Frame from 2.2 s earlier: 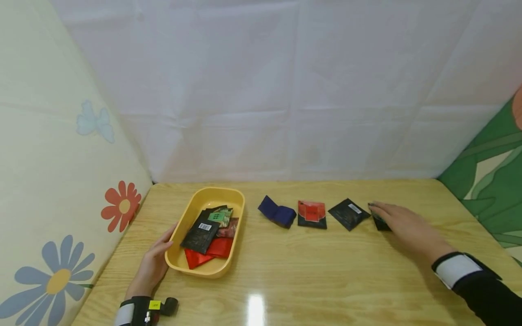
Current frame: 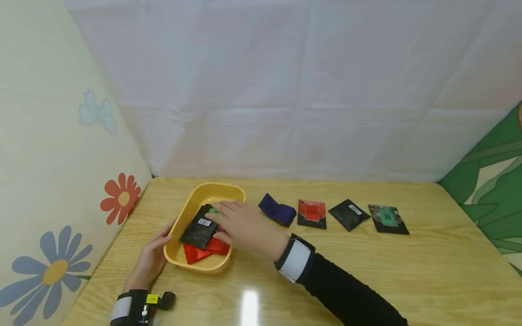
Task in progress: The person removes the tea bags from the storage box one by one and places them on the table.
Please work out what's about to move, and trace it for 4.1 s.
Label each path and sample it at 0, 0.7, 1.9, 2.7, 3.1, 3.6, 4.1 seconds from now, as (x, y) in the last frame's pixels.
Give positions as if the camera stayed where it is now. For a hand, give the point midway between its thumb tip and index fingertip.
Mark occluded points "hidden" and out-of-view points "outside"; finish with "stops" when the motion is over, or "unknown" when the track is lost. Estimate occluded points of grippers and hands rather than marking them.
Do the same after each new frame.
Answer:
black tea bag with barcode: (198, 231) (198, 231) (190, 235) (189, 236) (187, 236) (191, 240) (213, 236)
right hand: (220, 226) (202, 236) (204, 241) (199, 239) (196, 238) (200, 246) (222, 241)

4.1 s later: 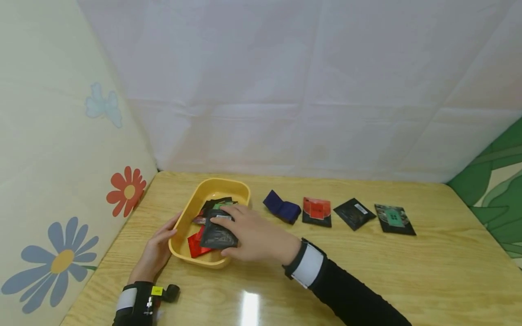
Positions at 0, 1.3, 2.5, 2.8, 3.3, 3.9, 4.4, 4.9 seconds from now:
black tea bag with barcode: (218, 232) (264, 232) (276, 238) (276, 238) (277, 237) (274, 241) stops
right hand: (226, 237) (271, 237) (282, 244) unknown

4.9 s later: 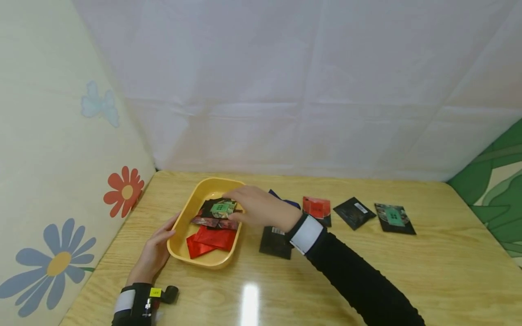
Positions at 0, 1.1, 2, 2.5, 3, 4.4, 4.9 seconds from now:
black tea bag with green label: (220, 208) (211, 209) (207, 209) (207, 201) (203, 198) (251, 223) (278, 231)
right hand: (235, 208) (228, 218) (227, 214) (228, 204) (222, 203) (268, 223) (293, 234)

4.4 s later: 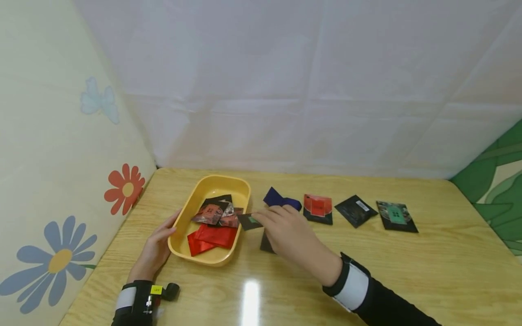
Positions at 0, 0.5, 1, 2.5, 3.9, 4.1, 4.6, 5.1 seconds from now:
black tea bag with green label: (252, 221) (280, 228) (302, 224) (314, 238) (321, 235) stops
right hand: (269, 222) (293, 233) (313, 230) (322, 247) (302, 241) (299, 241) (278, 226) (254, 215)

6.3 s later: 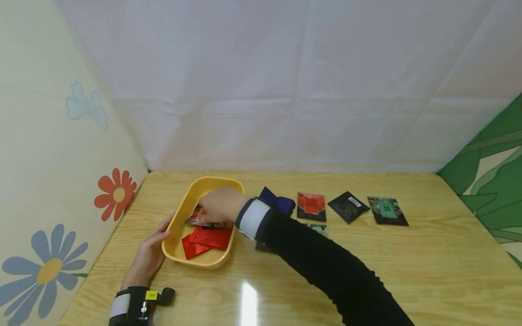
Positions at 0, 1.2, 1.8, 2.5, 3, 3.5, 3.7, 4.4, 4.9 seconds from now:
black tea bag with red label: (199, 216) (193, 218) (193, 218) (197, 211) (206, 217) (216, 228) (224, 232) (257, 246) (282, 252)
right hand: (217, 218) (212, 223) (215, 222) (217, 214) (217, 213) (226, 228) (234, 233) (265, 247) (290, 252)

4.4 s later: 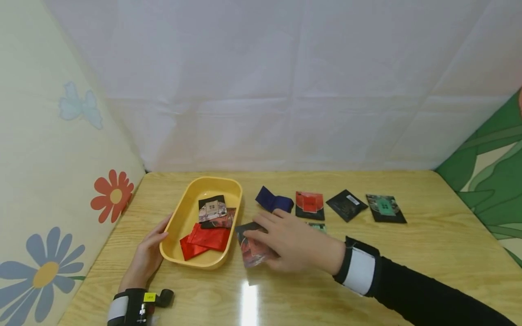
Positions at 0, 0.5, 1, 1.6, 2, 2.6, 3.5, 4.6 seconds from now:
black tea bag with red label: (255, 245) (280, 251) (304, 248) (326, 240) (341, 237) (351, 235) (349, 240) (346, 245)
right hand: (264, 247) (288, 251) (312, 251) (336, 244) (350, 240) (362, 239) (362, 244) (345, 248)

